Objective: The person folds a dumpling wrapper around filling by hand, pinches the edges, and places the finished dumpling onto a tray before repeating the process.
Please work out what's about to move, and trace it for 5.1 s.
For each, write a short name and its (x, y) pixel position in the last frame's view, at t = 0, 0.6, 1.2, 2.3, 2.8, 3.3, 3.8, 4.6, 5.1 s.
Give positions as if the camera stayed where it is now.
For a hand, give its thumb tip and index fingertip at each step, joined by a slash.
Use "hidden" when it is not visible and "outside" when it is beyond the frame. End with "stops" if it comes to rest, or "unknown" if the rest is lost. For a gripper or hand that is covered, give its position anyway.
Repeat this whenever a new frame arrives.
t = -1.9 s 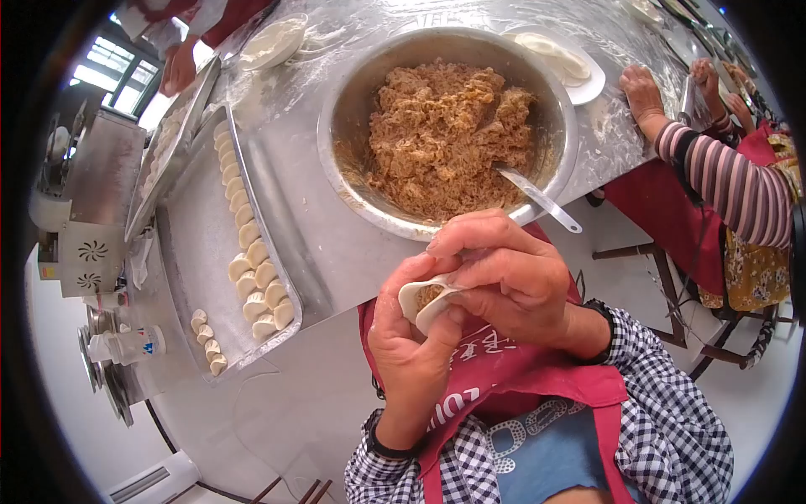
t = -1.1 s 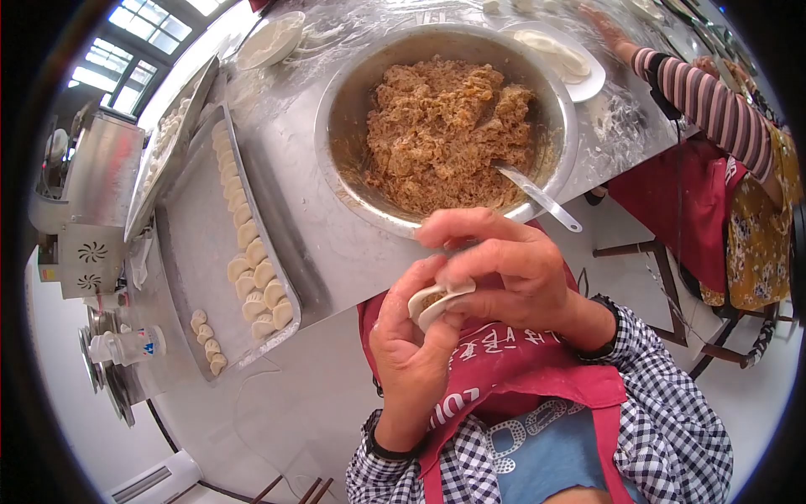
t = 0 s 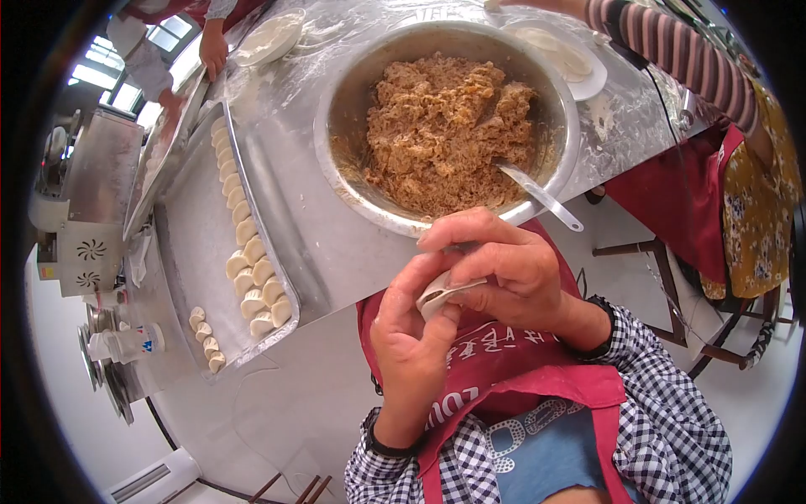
white dumpling with meat filling: (441, 296) (441, 297) (433, 284) (435, 281) (443, 287) (456, 287) (456, 293) (462, 295) (462, 295)
flat metal filling spatula: (540, 195) (540, 195) (540, 195) (540, 195) (540, 195) (536, 197) (515, 184) (576, 233) (566, 253)
left hand: (452, 302)/(429, 251) (454, 303)/(434, 258) (445, 294)/(432, 247) (449, 284)/(430, 242) (445, 300)/(437, 246) (461, 293)/(453, 248) (452, 301)/(453, 255) (472, 295)/(459, 257) (470, 296)/(461, 255)
right hand: (450, 312)/(453, 281) (448, 293)/(455, 281) (449, 288)/(451, 275) (448, 288)/(454, 269) (459, 298)/(468, 273) (556, 229)/(555, 210) (522, 179)/(514, 170) (618, 234)/(619, 205) (586, 257)/(587, 238)

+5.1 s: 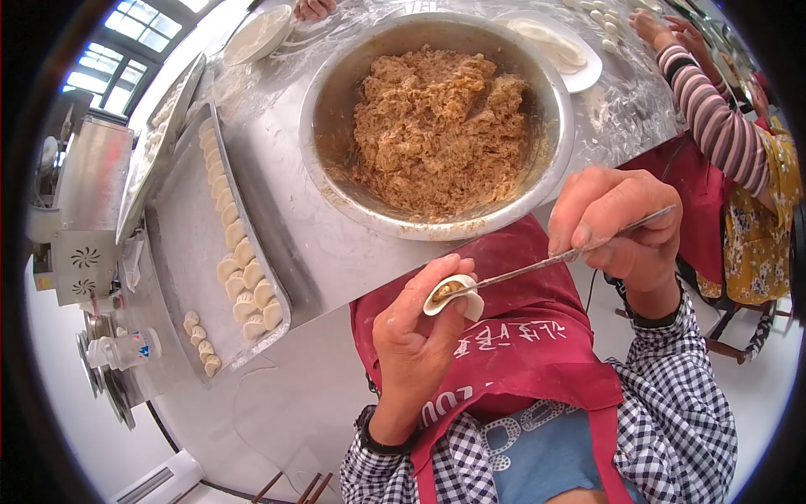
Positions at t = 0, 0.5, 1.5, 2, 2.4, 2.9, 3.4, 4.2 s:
white dumpling with meat filling: (453, 296) (441, 282) (418, 237) (428, 255) (477, 250) (481, 243) (491, 251) (478, 242)
flat metal filling spatula: (560, 257) (516, 312) (556, 147) (553, 159) stops
left hand: (461, 298)/(452, 255) (453, 287)/(447, 246) (425, 238)/(416, 199) (439, 256)/(424, 216) (476, 265)/(461, 199) (485, 246)/(468, 188) (489, 259)/(472, 206) (478, 247)/(466, 196)
right hand: (582, 260)/(583, 241) (571, 360)/(564, 334) (568, 139)/(570, 130) (597, 146)/(616, 117) (491, 249)/(514, 217) (486, 246)/(508, 223) (490, 267)/(505, 230) (480, 243)/(491, 225)

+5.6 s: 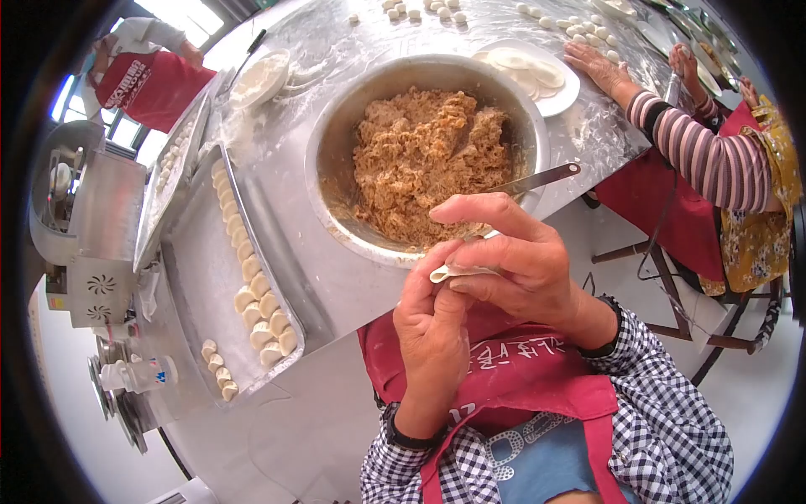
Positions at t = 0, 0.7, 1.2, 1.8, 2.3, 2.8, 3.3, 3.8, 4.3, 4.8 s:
white dumpling with meat filling: (461, 271) (474, 272) (475, 272) (473, 278) (474, 290) (464, 299) (461, 299) (454, 297) (455, 291) (455, 284)
left hand: (457, 276)/(445, 236) (468, 281)/(444, 231) (448, 277)/(459, 236) (418, 271)/(461, 247) (404, 275)/(462, 250) (406, 288)/(467, 257) (413, 283)/(469, 257) (430, 279)/(455, 245) (436, 279)/(458, 250) (430, 277)/(451, 251)
right hand: (459, 275)/(464, 261) (460, 278)/(460, 261) (463, 269)/(468, 258) (458, 299)/(449, 269) (458, 300)/(463, 276) (464, 312)/(467, 297) (462, 304)/(462, 294) (458, 308)/(456, 289) (454, 301)/(455, 280) (454, 293)/(458, 286)

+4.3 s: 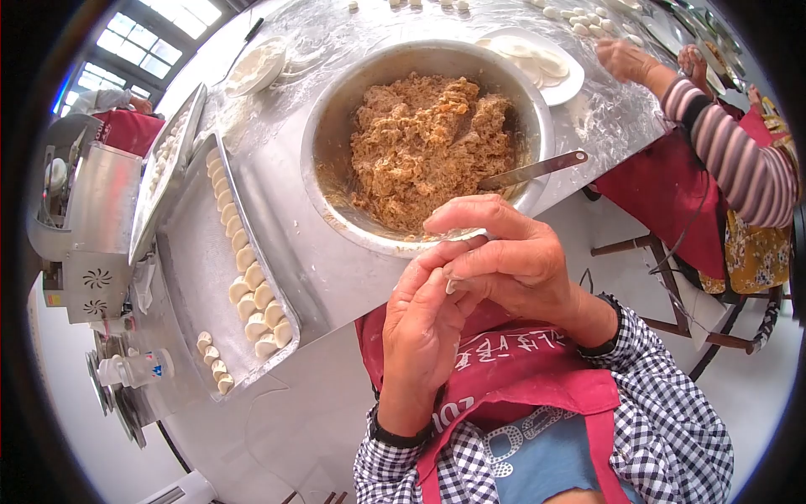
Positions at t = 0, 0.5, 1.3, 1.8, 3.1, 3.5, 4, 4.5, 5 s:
white dumpling with meat filling: (456, 282) (456, 276) (444, 282) (433, 291) (430, 292) (433, 292) (445, 282) (448, 274) (455, 273)
left hand: (436, 270)/(459, 239) (430, 268)/(452, 241) (399, 266)/(435, 232) (377, 263)/(420, 229) (386, 260)/(430, 236) (382, 264)/(436, 239) (385, 263)/(442, 234) (458, 280)/(442, 229) (456, 282)/(440, 234)
right hand: (455, 293)/(457, 271) (455, 285)/(460, 278) (450, 295)/(453, 281) (434, 289)/(423, 267) (433, 302)/(424, 265) (440, 285)/(434, 271) (448, 291)/(448, 278) (452, 275)/(453, 266) (452, 281)/(454, 267)

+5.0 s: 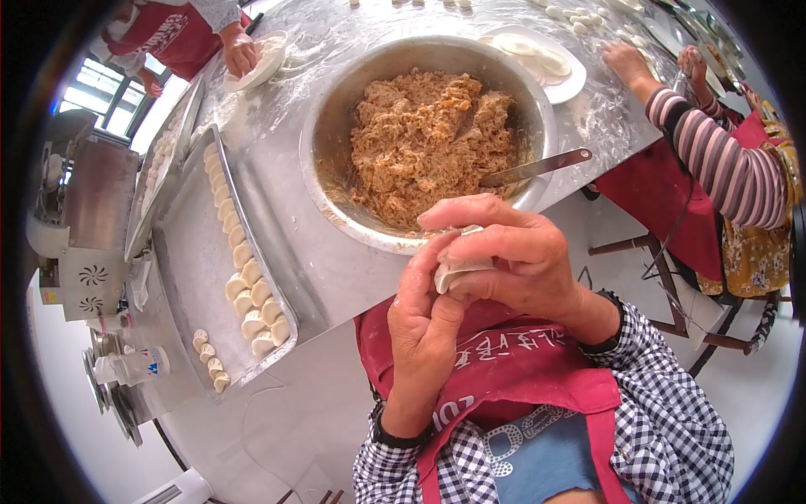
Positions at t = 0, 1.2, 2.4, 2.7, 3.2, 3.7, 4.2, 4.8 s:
white dumpling with meat filling: (458, 271) (467, 272) (481, 293) (484, 296) (485, 299) (469, 282) (458, 273) (449, 271)
left hand: (459, 280)/(443, 231) (468, 283)/(465, 243) (473, 285)/(474, 249) (470, 288)/(470, 250) (470, 299)/(473, 246) (463, 305)/(466, 246) (431, 276)/(454, 232) (421, 267)/(444, 225)
right hand: (456, 279)/(459, 264) (456, 283)/(454, 263) (461, 290)/(465, 277) (465, 300)/(467, 281) (468, 306)/(467, 288) (462, 302)/(458, 284) (462, 293)/(458, 275) (453, 292)/(452, 266)

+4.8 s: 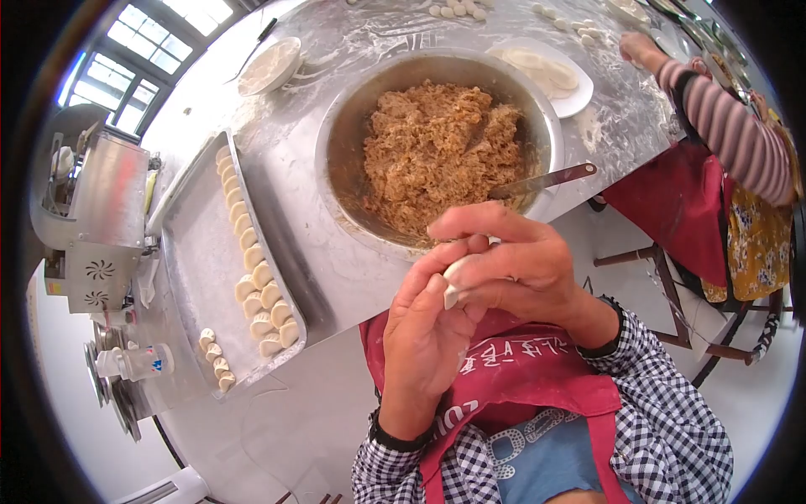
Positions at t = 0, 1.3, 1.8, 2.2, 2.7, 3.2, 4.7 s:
white dumpling with meat filling: (458, 278) (448, 280) (442, 290) (464, 294) (462, 298) hidden (237, 271)
left hand: (432, 274)/(455, 235) (406, 270)/(433, 239) (412, 272)/(434, 240) (399, 283)/(455, 253) (417, 277)/(476, 252) (434, 270)/(486, 258) (232, 271)/(233, 257)
right hand: (462, 299)/(462, 274) (440, 317)/(433, 256) (446, 307)/(433, 259) (461, 308)/(451, 286) (471, 317)/(472, 297) (477, 331)/(472, 312) (485, 280)/(479, 269)

